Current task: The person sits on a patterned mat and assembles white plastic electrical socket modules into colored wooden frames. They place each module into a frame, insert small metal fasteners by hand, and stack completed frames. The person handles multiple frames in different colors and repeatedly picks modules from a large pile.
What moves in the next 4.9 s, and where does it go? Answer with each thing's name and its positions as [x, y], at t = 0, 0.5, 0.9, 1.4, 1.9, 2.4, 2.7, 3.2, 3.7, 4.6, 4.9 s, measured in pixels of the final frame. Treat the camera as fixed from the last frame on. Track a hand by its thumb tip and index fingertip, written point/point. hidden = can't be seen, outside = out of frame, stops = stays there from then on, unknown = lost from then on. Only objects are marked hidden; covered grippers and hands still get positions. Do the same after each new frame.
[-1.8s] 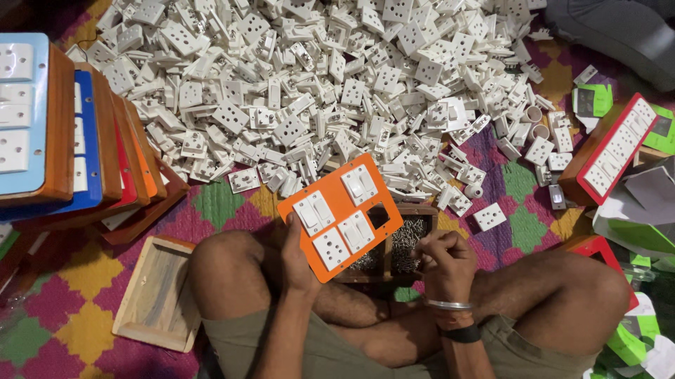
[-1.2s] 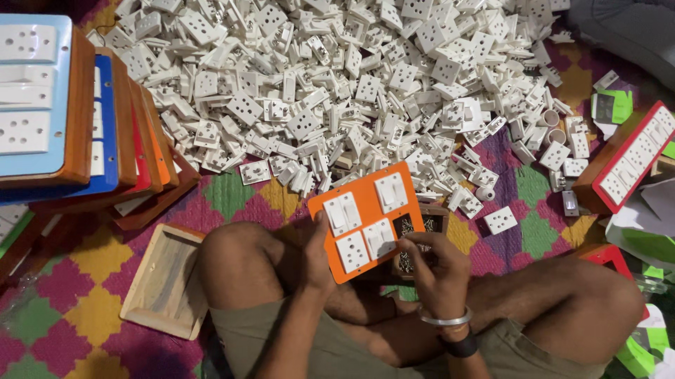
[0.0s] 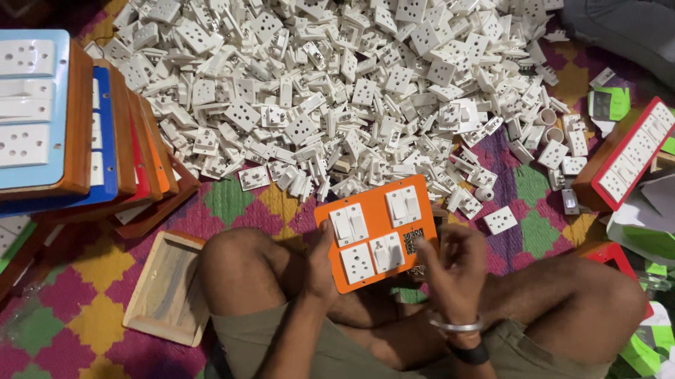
orange switchboard plate: [377, 233] [380, 237] [381, 240] [383, 242] [382, 241] [371, 238] [385, 228] [398, 252] [320, 201] [359, 213] [369, 218]
left hand: [326, 223]/[356, 211] [332, 226]/[358, 216] [335, 232]/[363, 222] [337, 233]/[363, 224] [339, 232]/[367, 225] [324, 229]/[353, 217] [368, 284]/[337, 220] [388, 301]/[396, 238] [272, 241]/[299, 197] [315, 240]/[344, 209] [332, 249]/[361, 219]
right hand: [415, 240]/[440, 226] [387, 254]/[432, 203] [385, 254]/[420, 210] [388, 254]/[424, 212] [385, 255]/[421, 213] [415, 236]/[422, 210] [445, 221]/[437, 200] [426, 182]/[411, 191] [406, 213]/[413, 220] [394, 223]/[392, 219] [383, 219]/[377, 217]

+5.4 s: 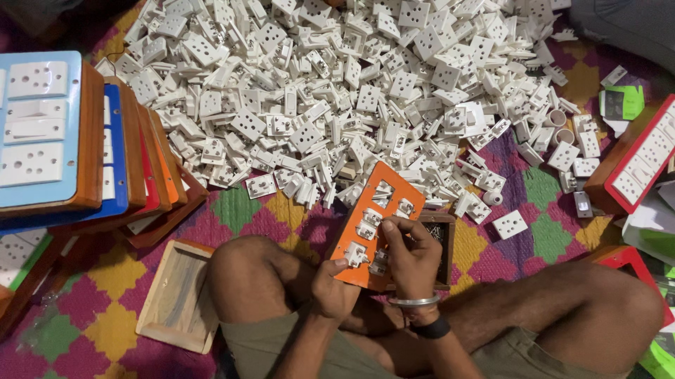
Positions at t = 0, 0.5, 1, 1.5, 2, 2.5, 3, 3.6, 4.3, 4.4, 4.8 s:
orange switchboard plate: [376, 225] [370, 227] [368, 226] [363, 223] [329, 211] [329, 211] [367, 225] [371, 226] [363, 223] [366, 225] [371, 228]
left hand: [341, 258]/[370, 226] [323, 253]/[353, 218] [323, 252]/[351, 218] [322, 250]/[349, 217] [284, 243]/[305, 202] [285, 241]/[307, 205] [329, 252]/[357, 226] [337, 257]/[364, 229] [322, 253]/[348, 227] [325, 253]/[351, 226] [328, 256]/[358, 228]
right hand: [389, 224]/[386, 221] [380, 234]/[382, 229] [385, 242]/[379, 232] [381, 243]/[376, 227] [397, 249]/[391, 242] [379, 264]/[374, 257] [378, 240]/[376, 233] [380, 238]/[375, 237] [372, 243]/[375, 229] [369, 243]/[371, 233] [367, 240]/[378, 239]

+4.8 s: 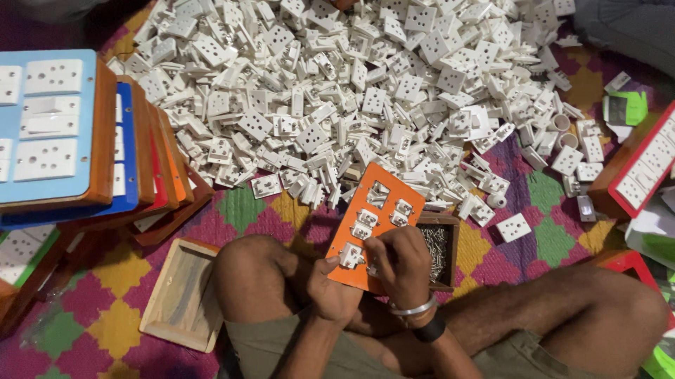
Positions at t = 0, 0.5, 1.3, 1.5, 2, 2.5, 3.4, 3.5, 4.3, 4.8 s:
orange switchboard plate: [376, 228] [367, 225] [364, 221] [364, 221] [316, 204] [340, 211] [391, 242] [391, 243] [391, 245] [342, 214]
left hand: [333, 256]/[363, 229] [324, 252]/[349, 226] [325, 252]/[350, 224] [322, 248]/[346, 223] [276, 239]/[297, 199] [299, 240]/[321, 209] [360, 264]/[385, 233] [359, 264]/[385, 232] [364, 273]/[388, 232] [295, 239]/[322, 208]
right hand: [371, 240]/[383, 240] [368, 254]/[372, 238] [361, 255]/[368, 240] [361, 255]/[368, 239] [389, 251]/[390, 241] [383, 257]/[386, 251] [398, 229]/[400, 224] [397, 231]/[401, 225] [402, 224]/[415, 223] [428, 229]/[434, 225]

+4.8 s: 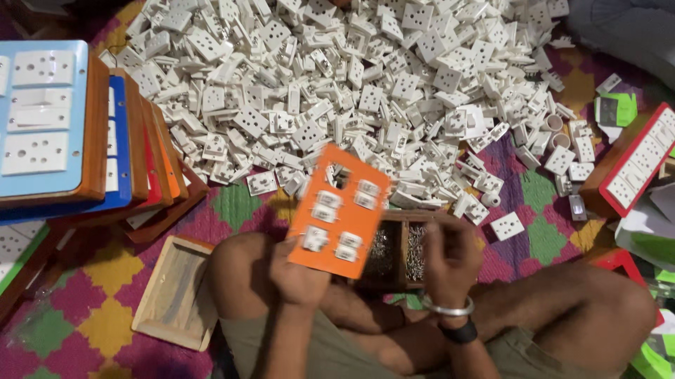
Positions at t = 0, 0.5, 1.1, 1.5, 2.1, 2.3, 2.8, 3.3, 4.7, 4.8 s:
orange switchboard plate: [339, 212] [329, 209] [383, 240] [385, 241] [387, 240] [388, 242] [387, 243] [388, 245] [359, 226] [354, 226]
white socket module: [455, 121] [455, 121] [455, 121] [455, 121] [455, 121] [455, 121] [455, 121] [455, 121] [460, 100] [465, 106]
left hand: [291, 237]/[318, 206] [289, 236]/[311, 205] [355, 260]/[378, 231] [361, 262]/[382, 226] [359, 262]/[381, 226] [363, 265]/[386, 231] [363, 267]/[386, 229] [363, 267]/[389, 229] [292, 215]/[326, 196] [290, 214]/[323, 194]
right hand: [424, 227]/[430, 223] [373, 264]/[368, 264] [387, 238]/[383, 231] [387, 239]/[384, 233] [381, 240]/[385, 233] [385, 235]/[393, 232] [387, 234]/[402, 228] [391, 233]/[406, 231] [446, 91]/[460, 84] [455, 90]/[468, 83]

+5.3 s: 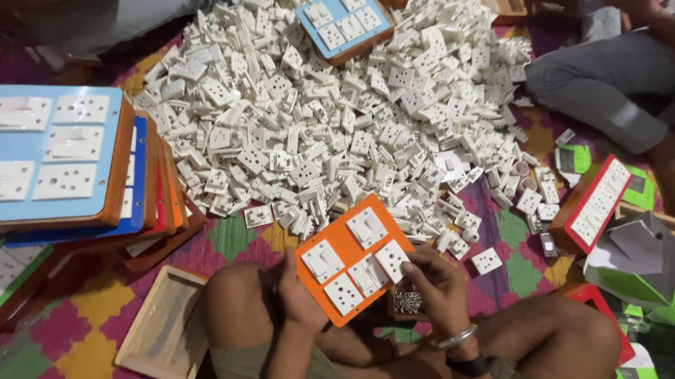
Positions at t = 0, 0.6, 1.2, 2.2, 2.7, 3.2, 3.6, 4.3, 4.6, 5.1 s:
orange switchboard plate: [355, 260] [348, 260] [339, 254] [349, 259] [333, 249] [342, 256] [364, 274] [370, 280] [364, 275] [359, 260]
white socket module: [393, 260] [390, 264] [380, 252] [389, 257] [373, 242] [382, 253] [401, 277] [404, 287] [404, 281] [402, 262]
left hand: [288, 250]/[331, 234] [294, 252]/[323, 236] [284, 248]/[310, 229] [295, 252]/[327, 235] [280, 249]/[308, 227] [293, 251]/[322, 234] [326, 262]/[351, 252] [329, 267]/[355, 259] [315, 260]/[346, 249] [306, 252]/[307, 232]
right hand: [407, 265]/[404, 255] [406, 270]/[404, 263] [417, 278]/[419, 272] [397, 280]/[399, 272] [408, 285]/[412, 273] [417, 272]/[417, 270] [402, 278]/[407, 275] [407, 282]/[408, 288] [405, 273]/[412, 265] [422, 267]/[415, 246]

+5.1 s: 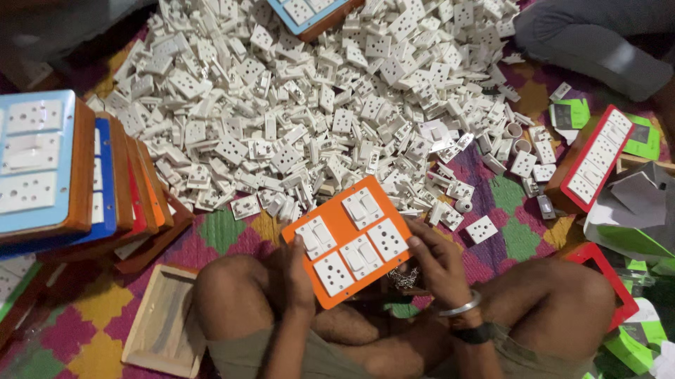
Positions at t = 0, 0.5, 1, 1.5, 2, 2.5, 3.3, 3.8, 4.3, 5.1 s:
orange switchboard plate: [349, 241] [373, 282] [350, 276] [296, 250] [318, 250] [341, 257] [347, 265] [346, 265] [338, 260] [317, 251]
white socket module: [388, 239] [362, 237] [335, 235] [270, 217] [300, 217] [334, 225] [349, 233] [342, 232] [327, 226] [303, 217]
left hand: [294, 238]/[295, 218] [376, 327]/[373, 258] [304, 279]/[327, 243] [241, 263]/[267, 235] [271, 259]/[293, 236] [302, 263]/[315, 229] [318, 268]/[331, 233] [310, 265]/[325, 232] [293, 261]/[311, 233] [280, 258]/[288, 224]
right hand: [413, 242]/[406, 222] [390, 231]/[378, 233] [312, 190]/[301, 187] [368, 276]/[365, 265] [354, 282]/[353, 272] [387, 237]/[385, 233] [367, 237]/[369, 233] [362, 253]/[362, 236] [382, 249]/[383, 231] [368, 270]/[366, 261]

